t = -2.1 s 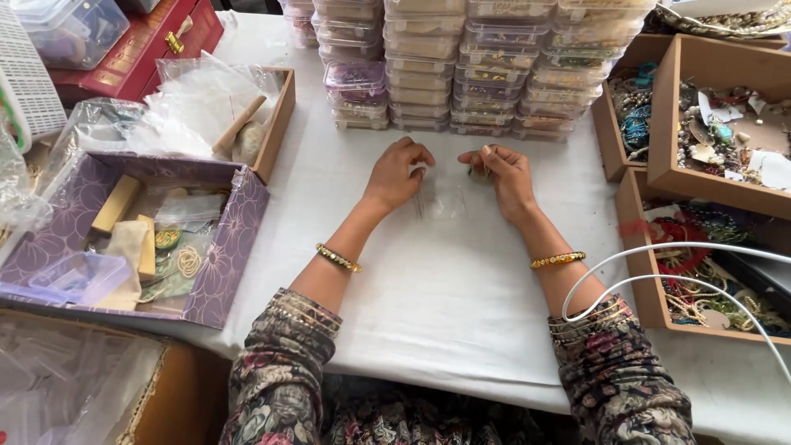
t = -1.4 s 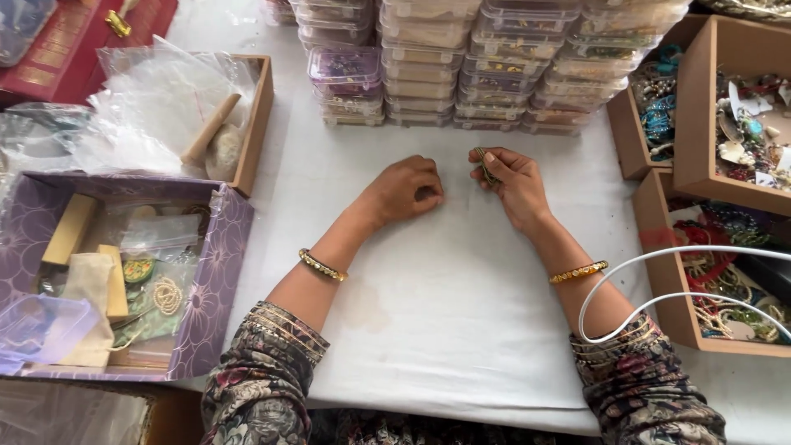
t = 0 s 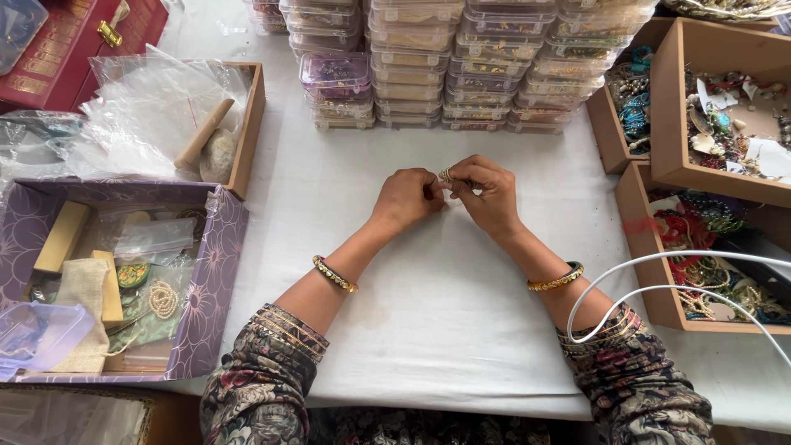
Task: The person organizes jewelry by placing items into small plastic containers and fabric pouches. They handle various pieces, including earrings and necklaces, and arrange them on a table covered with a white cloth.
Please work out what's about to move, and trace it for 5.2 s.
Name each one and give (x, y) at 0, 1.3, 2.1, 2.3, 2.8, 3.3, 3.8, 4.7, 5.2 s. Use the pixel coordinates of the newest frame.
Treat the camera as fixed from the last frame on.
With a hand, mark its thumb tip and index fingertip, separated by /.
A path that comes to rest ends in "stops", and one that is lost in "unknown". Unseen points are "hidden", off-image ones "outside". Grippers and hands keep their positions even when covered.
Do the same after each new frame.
small clear zip bag: (446, 198) (435, 195) (438, 198) (439, 200) (435, 196) (438, 192) (437, 185) (443, 174) (441, 180)
small green-gold jewelry piece: (447, 177) (434, 187) (447, 190) (453, 190) (435, 190) (437, 188) (437, 184) (439, 185) (443, 188)
left hand: (440, 202)/(436, 199) (438, 191)/(435, 175) (429, 185)/(436, 172) (430, 192)/(439, 173) (431, 187)/(438, 162) (431, 185)/(439, 161) (427, 185)/(438, 157) (439, 169)/(436, 168) (437, 168)/(434, 170)
right hand: (452, 179)/(448, 175) (441, 192)/(446, 183) (443, 193)/(442, 187) (448, 194)/(447, 184) (447, 189)/(434, 182) (450, 183)/(442, 176) (464, 185)/(443, 184) (445, 175)/(453, 155) (451, 171)/(448, 167)

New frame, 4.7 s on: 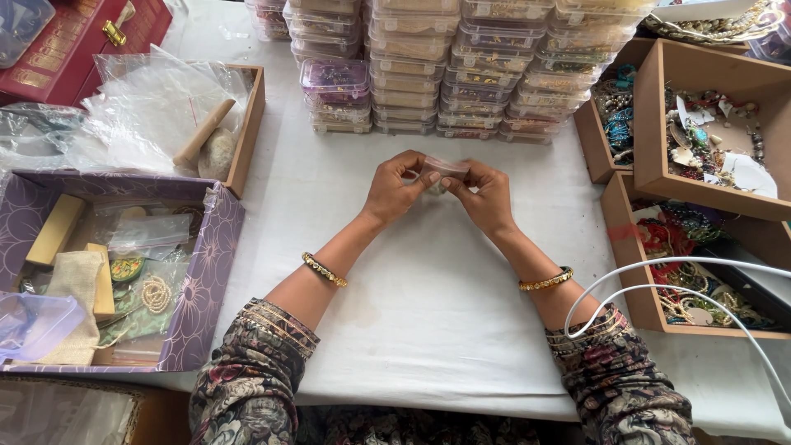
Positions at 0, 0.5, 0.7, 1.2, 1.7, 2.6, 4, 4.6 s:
small clear zip bag: (441, 178) (439, 184) (440, 180) (436, 179) (440, 173) (437, 175) (431, 192) (431, 194)
left hand: (438, 173)/(434, 172) (436, 171)/(432, 174) (437, 176)/(430, 154) (432, 172)/(435, 167) (424, 168)/(432, 168) (429, 174)/(426, 169) (431, 180)/(425, 180) (395, 210)/(406, 179)
right hand: (444, 179)/(451, 159) (449, 175)/(446, 171) (453, 170)/(461, 158) (447, 183)/(447, 173) (453, 173)/(466, 152) (448, 177)/(445, 166) (436, 189)/(432, 183) (440, 193)/(439, 185)

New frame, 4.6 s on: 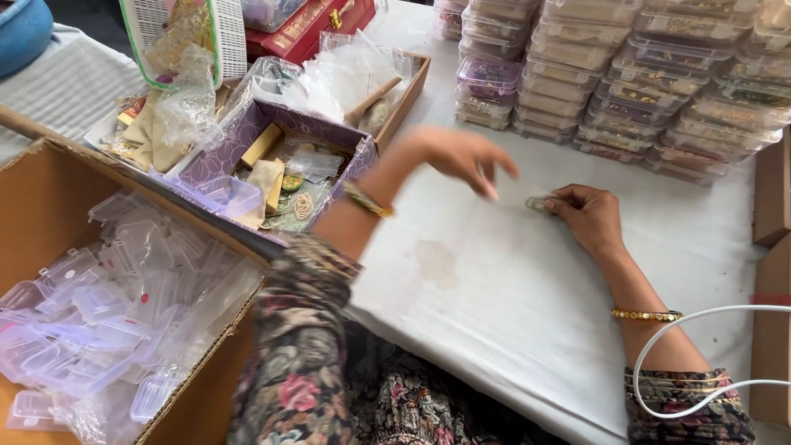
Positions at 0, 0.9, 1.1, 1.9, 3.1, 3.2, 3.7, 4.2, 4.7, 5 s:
small clear zip bag: (539, 200) (542, 199) (541, 199) (543, 206) (545, 204) (545, 204) (544, 203) (542, 204) (557, 189) (610, 170)
small green-gold jewelry piece: (535, 203) (539, 201) (538, 202) (540, 207) (543, 207) (542, 206) (542, 206) (540, 205) (554, 191) (606, 174)
beige drawstring fabric pouch: hidden hidden hidden hidden hidden hidden hidden (205, 112) (401, 167) (540, 206)
beige fabric pouch: (263, 188) (263, 188) (259, 187) (271, 168) stops
left hand: (495, 198)/(516, 177) (287, 164)/(296, 155) (280, 182)/(275, 172) (195, 99)/(193, 82) (229, 100)/(199, 103) (200, 110)/(191, 105) (196, 118)/(182, 120) (171, 92)/(179, 81) (409, 30)/(416, 43) (522, 230)/(523, 218)
right hand: (548, 201)/(550, 195) (552, 202)/(554, 195) (550, 203)/(552, 197) (551, 207)/(553, 201) (555, 205)/(555, 201) (555, 204)/(556, 200) (555, 205)/(557, 200) (552, 204)/(554, 198) (563, 196)/(569, 190) (615, 173)/(621, 172)

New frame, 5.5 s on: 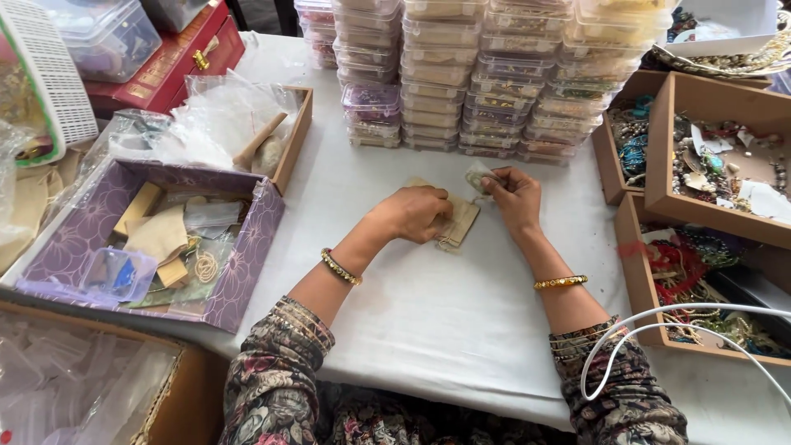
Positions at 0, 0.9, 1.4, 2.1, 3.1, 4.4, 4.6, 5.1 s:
small clear zip bag: (478, 177) (465, 186) hidden hidden (457, 187) hidden hidden hidden
small green-gold jewelry piece: (477, 179) (464, 189) hidden hidden (457, 190) hidden hidden hidden
beige drawstring fabric pouch: (450, 216) (446, 205) (443, 207) (428, 206) (442, 203) (458, 182) (456, 184) (460, 191)
left hand: (434, 228)/(443, 220) (444, 213)/(447, 211) (438, 198)/(440, 200) (423, 175)/(430, 185) (442, 189)/(440, 191) (453, 196)/(446, 199) (462, 203)/(457, 208) (453, 185)/(452, 186)
right hand: (484, 179)/(486, 176) (471, 188)/(473, 185) (446, 221)/(448, 220) (444, 218)/(441, 218) (461, 191)/(460, 191) (465, 193)/(473, 181) (470, 192)/(478, 184) (470, 187)/(479, 160)

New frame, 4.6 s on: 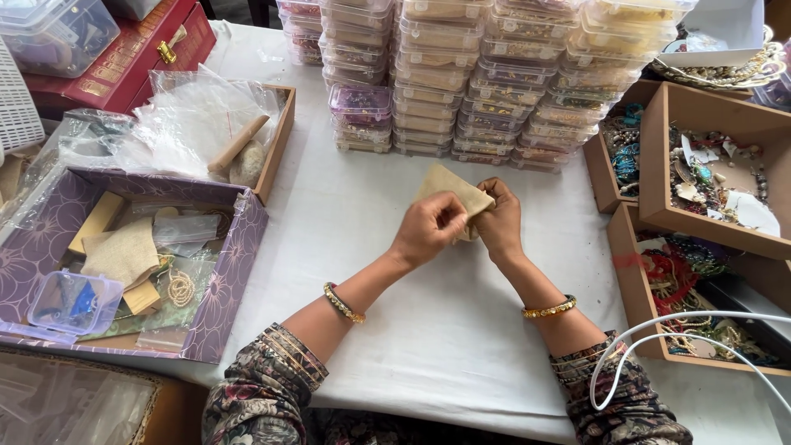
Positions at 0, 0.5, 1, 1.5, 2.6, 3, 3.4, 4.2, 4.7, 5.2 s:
beige drawstring fabric pouch: (455, 195) (461, 204) (478, 217) (472, 233) (452, 233) (458, 220) (454, 212) (453, 199) (447, 198) (438, 199)
left hand: (464, 217)/(459, 222) (456, 198)/(454, 199) (477, 244)/(475, 188) (464, 227)/(460, 219) (463, 212)/(457, 215) (459, 210)/(461, 200) (454, 206)/(456, 195) (456, 214)/(454, 198) (445, 195)/(446, 189) (429, 181)/(410, 161)
right hand: (467, 202)/(475, 194) (470, 198)/(479, 171) (489, 194)/(498, 188) (484, 213)/(471, 208) (461, 253)/(463, 238) (468, 207)/(479, 190) (468, 200)/(473, 196) (471, 196)/(479, 159) (464, 198)/(469, 197) (457, 204)/(475, 185)

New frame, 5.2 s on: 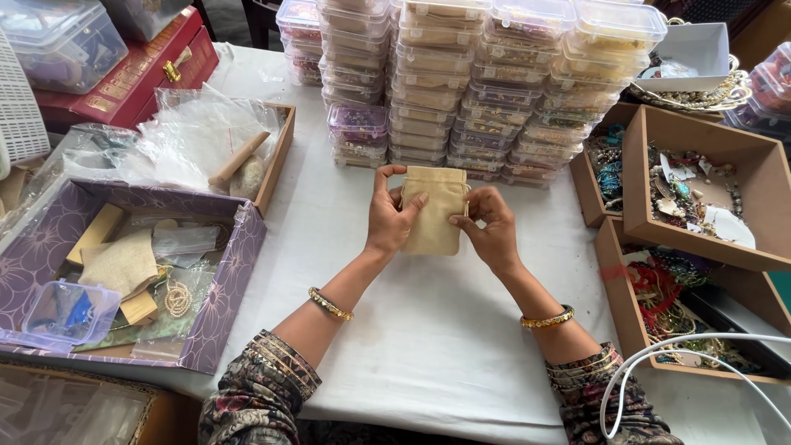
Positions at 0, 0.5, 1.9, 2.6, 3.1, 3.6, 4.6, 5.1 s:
beige drawstring fabric pouch: (434, 210) (450, 196) (435, 213) (431, 223) (433, 219) (459, 232) (505, 198) (471, 233)
small clear plastic container: hidden hidden hidden hidden outside outside (442, 225) (433, 228)
left hand: (425, 193)/(407, 173) (437, 206)/(438, 183) (424, 195)/(409, 171) outside outside outside (435, 249)/(439, 178) (439, 216)/(433, 189)
right hand: (452, 215)/(469, 197) (459, 212)/(465, 190) (426, 229)/(428, 204) (432, 237)/(433, 215) (437, 233)/(437, 215) (461, 245)/(461, 221) (500, 206)/(508, 193) (480, 231)/(482, 227)

